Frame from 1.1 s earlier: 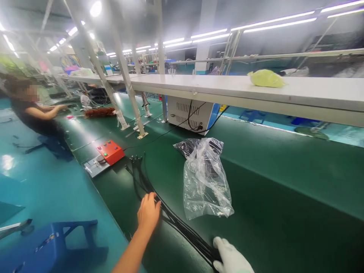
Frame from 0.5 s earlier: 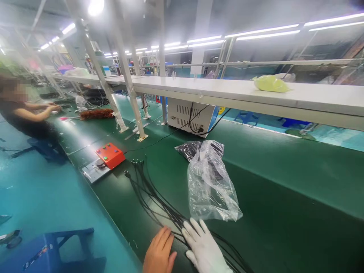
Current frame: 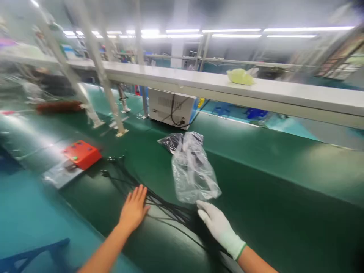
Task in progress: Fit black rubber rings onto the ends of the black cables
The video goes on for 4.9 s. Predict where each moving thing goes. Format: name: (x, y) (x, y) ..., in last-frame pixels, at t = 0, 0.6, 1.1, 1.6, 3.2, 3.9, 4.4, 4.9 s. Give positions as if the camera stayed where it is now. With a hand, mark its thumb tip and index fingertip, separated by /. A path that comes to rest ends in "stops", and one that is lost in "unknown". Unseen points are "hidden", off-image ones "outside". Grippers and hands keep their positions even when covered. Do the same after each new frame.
bundle of black cables: (168, 209) (200, 234) (189, 219) (185, 214) (188, 205) (210, 214) (193, 214) (193, 214)
black cable: (176, 228) (176, 228) (183, 238) (189, 249) outside outside outside (264, 235)
left hand: (146, 204)/(147, 189) (205, 250)/(212, 232) unknown
right hand: (200, 212)/(196, 203) outside/(287, 271) unknown

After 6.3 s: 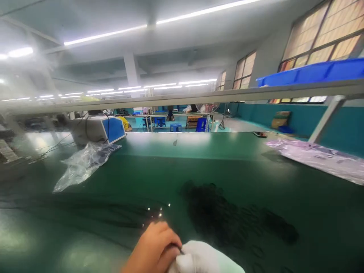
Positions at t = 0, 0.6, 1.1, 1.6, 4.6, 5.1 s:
black cable: (180, 249) (193, 243) (227, 230) (189, 250) (181, 270) (182, 255)
left hand: (174, 248)/(179, 255) (190, 229)/(196, 240) unknown

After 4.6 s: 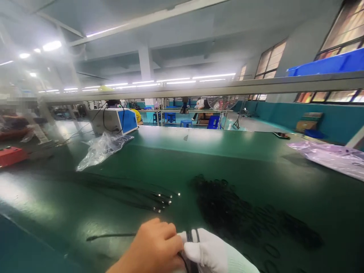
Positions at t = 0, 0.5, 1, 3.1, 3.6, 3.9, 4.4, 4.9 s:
black cable: (192, 250) (192, 239) (196, 232) hidden (194, 249) (185, 247) (188, 240) (186, 238)
left hand: (183, 248)/(175, 251) (171, 237)/(175, 244) unknown
right hand: (185, 249)/(171, 254) (197, 232)/(186, 232) (192, 213)/(185, 207) unknown

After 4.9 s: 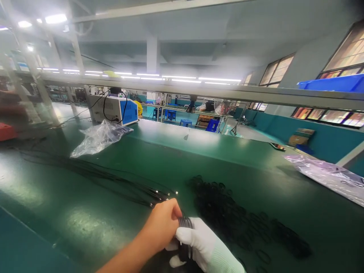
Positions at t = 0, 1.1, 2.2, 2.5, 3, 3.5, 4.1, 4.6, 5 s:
black cable: (185, 238) (187, 242) (203, 228) (208, 225) (207, 215) (206, 226) (188, 231) (204, 235) (199, 229)
left hand: (177, 226)/(178, 222) (173, 226)/(179, 223) (171, 200)/(170, 208) (169, 205)/(171, 209) (189, 210)/(186, 216) (183, 227)/(180, 228) (183, 256)/(194, 224) (184, 233)/(184, 239) (185, 215)/(193, 206)
right hand: (178, 234)/(169, 234) (181, 239)/(171, 236) (196, 229)/(185, 218) (209, 214)/(196, 210) (193, 213)/(196, 205) unknown

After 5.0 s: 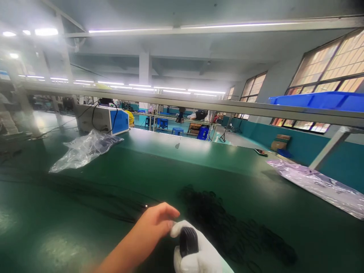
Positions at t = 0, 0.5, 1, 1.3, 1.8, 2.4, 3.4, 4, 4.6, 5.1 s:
black cable: (188, 244) (180, 248) (176, 238) (174, 236) (172, 237) (172, 237) (170, 247) (172, 239) (172, 252) (175, 239)
left hand: (174, 230)/(182, 219) (168, 232)/(182, 230) (169, 229)/(180, 218) (176, 221)/(174, 221) (161, 229)/(175, 219) (161, 228)/(173, 219) (160, 229)/(171, 229) (162, 227)/(173, 226) (164, 232)/(173, 232) (167, 235)/(175, 217)
right hand: (183, 272)/(174, 237) (183, 241)/(169, 239) (182, 218)/(162, 232) (174, 235)/(166, 224) (172, 246)/(165, 227) (176, 245)/(166, 232) (173, 254)/(164, 236) (174, 253)/(164, 230) (176, 233)/(161, 245) (177, 224)/(164, 252)

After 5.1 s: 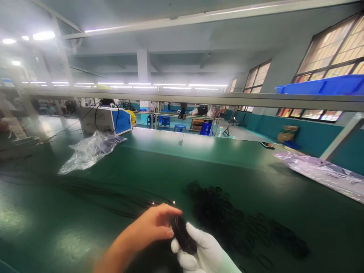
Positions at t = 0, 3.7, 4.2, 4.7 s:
black cable: (184, 235) hidden (260, 190) (260, 190)
black cable: hidden (180, 182) (191, 209) (208, 248)
left hand: (176, 232)/(183, 213) (162, 181)/(165, 181) unknown

